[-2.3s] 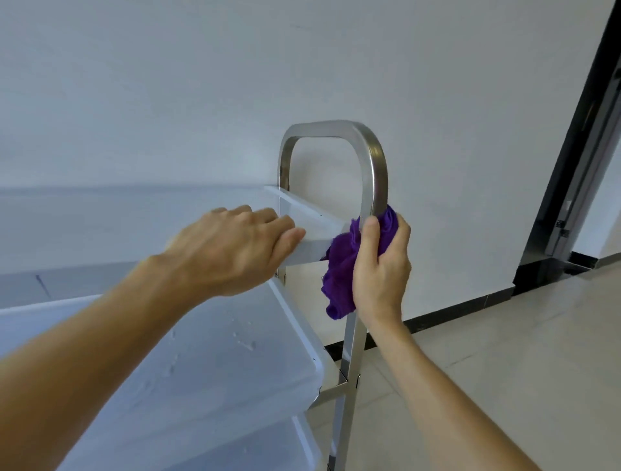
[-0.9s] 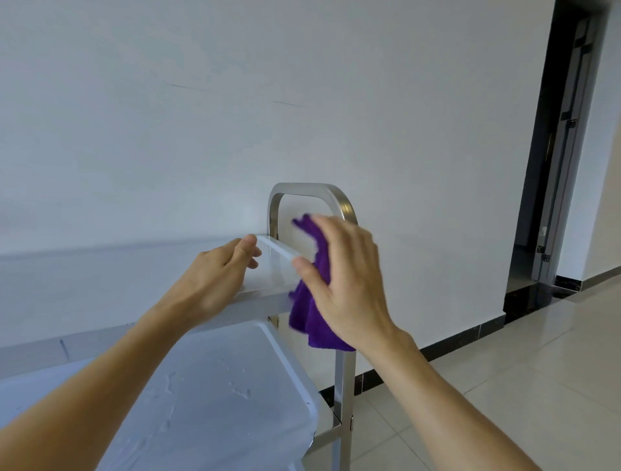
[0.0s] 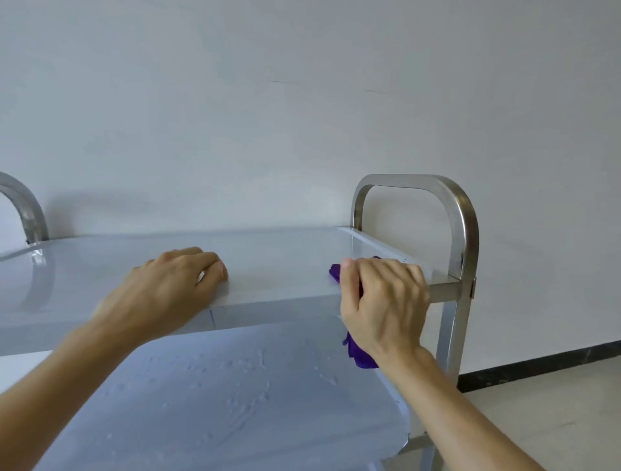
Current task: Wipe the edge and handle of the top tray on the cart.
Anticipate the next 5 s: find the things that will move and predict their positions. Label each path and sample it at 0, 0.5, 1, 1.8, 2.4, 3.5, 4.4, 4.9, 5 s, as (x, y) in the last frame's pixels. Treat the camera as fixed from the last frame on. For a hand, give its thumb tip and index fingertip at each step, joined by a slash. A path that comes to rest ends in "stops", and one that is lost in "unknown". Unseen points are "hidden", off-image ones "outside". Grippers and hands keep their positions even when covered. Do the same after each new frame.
purple cleaning cloth: (359, 313) (351, 319) (279, 350) (313, 324) (161, 335) (289, 314) (195, 331) (14, 365) outside
left hand: (214, 262)/(220, 280) (201, 264)/(215, 284) (199, 264)/(208, 285) (333, 329)/(311, 270) (183, 346)/(178, 292) (268, 327)/(271, 306) (207, 338)/(196, 295) (54, 355)/(51, 300) (3, 309)/outside
right hand: (361, 255)/(363, 291) (343, 267)/(344, 283) (250, 268)/(252, 285) (335, 267)/(340, 276) (369, 263)/(363, 280) (297, 241)/(299, 265) (283, 274)/(298, 310) (278, 275)/(291, 296) (229, 270)/(249, 292)

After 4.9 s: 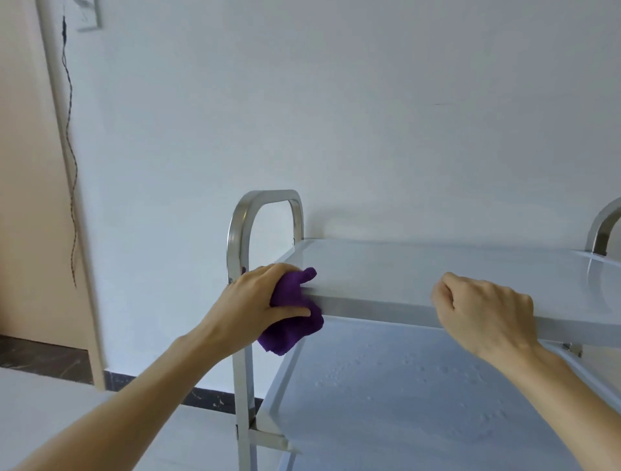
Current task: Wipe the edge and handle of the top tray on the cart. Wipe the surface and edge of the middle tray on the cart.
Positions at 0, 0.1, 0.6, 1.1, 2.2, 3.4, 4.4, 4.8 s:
purple cleaning cloth: (291, 311) (280, 285) (261, 245) (264, 226) (241, 316) (253, 427) (355, 464) (333, 465)
left hand: (311, 310)/(305, 276) (294, 276)/(287, 254) (270, 238)/(240, 197) (281, 195)/(250, 184) (235, 302)/(216, 265) (250, 404)/(232, 373) outside/(355, 423) (350, 427)/(330, 409)
right hand: (452, 284)/(464, 304) (412, 273)/(423, 294) (341, 277)/(339, 284) (341, 281)/(351, 302) (346, 276)/(356, 295) (332, 407)/(314, 389) (438, 404)/(417, 408) (438, 409)/(419, 412)

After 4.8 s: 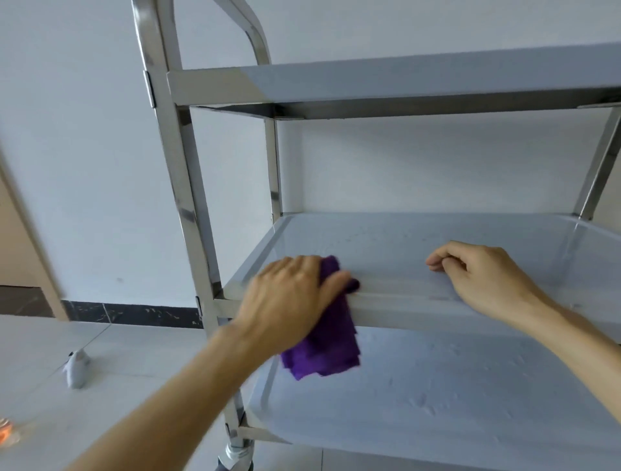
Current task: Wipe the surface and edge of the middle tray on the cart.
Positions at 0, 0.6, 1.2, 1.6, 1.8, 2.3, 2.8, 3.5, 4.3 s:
purple cleaning cloth: (325, 325) (364, 315) (321, 281) (296, 255) (315, 253) (316, 244) (392, 264) (406, 258) (459, 322)
left hand: (346, 274)/(318, 273) (402, 268)/(380, 266) (339, 251)/(336, 249) (307, 229)/(301, 233) (329, 230)/(324, 228) (331, 220)/(326, 221) (418, 235)/(417, 227) (367, 261)/(373, 246) (364, 258)/(372, 257)
right hand: (451, 261)/(428, 267) (446, 261)/(424, 266) (419, 270)/(422, 264) (420, 275)/(418, 261) (417, 277)/(416, 256) (422, 289)/(411, 285) (437, 277)/(420, 260) (427, 251)/(431, 242) (399, 269)/(406, 285)

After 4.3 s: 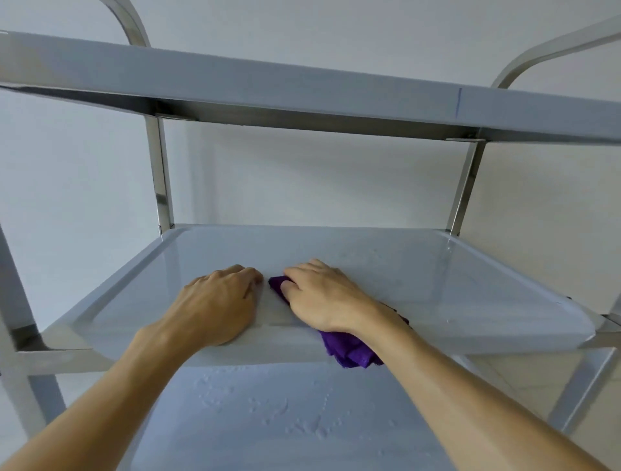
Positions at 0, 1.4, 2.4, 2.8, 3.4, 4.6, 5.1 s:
purple cleaning cloth: (342, 332) (266, 330) (445, 330) (439, 335) (550, 328) (434, 274) (451, 264)
left hand: (253, 273)/(265, 271) (238, 272)/(253, 280) (285, 269)/(291, 264) (363, 284)/(363, 273) (363, 294)/(361, 282) (305, 296)/(307, 281) (284, 299)/(308, 281)
right hand: (289, 283)/(296, 299) (261, 374)/(269, 300) (433, 364)/(411, 296) (412, 352)/(403, 292) (514, 291)/(503, 277) (406, 252)/(410, 264) (425, 242)/(419, 248)

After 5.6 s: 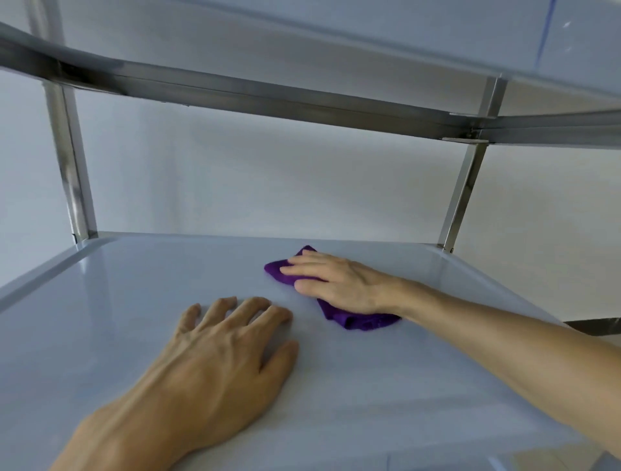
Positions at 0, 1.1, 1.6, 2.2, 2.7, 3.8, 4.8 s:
purple cleaning cloth: (335, 296) (367, 333) (437, 379) (484, 333) (581, 357) (534, 439) outside
left hand: (295, 339)/(296, 305) (251, 311)/(251, 308) (267, 294)/(268, 293) (349, 349)/(333, 339) (478, 376)/(430, 342) (464, 365)/(465, 327) (413, 453)/(431, 433)
right hand: (299, 283)/(284, 268) (328, 317)/(305, 297) (408, 364)/(377, 336) (481, 317)/(465, 311) (567, 336)/(551, 320) (528, 414)/(548, 404) (542, 455)/(541, 454)

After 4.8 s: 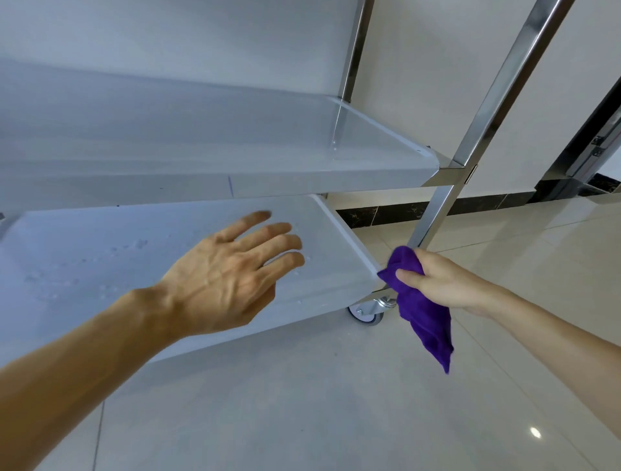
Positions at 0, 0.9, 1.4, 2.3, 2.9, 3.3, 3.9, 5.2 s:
purple cleaning cloth: (419, 301) (278, 298) (338, 265) (260, 297) (247, 305) (99, 341) (175, 320) outside
left hand: (270, 267)/(291, 252) (202, 309)/(205, 294) (198, 310)/(204, 295) (191, 308)/(197, 285) (265, 336)/(263, 284) (115, 381)/(133, 315) (194, 354)/(210, 300) (8, 411)/(16, 318)
right hand: (396, 270)/(397, 271) (237, 320)/(234, 290) (308, 251)/(307, 238) (232, 274)/(223, 265) (298, 274)/(289, 262) (295, 274)/(286, 265) (263, 278)/(255, 264) (211, 286)/(209, 275)

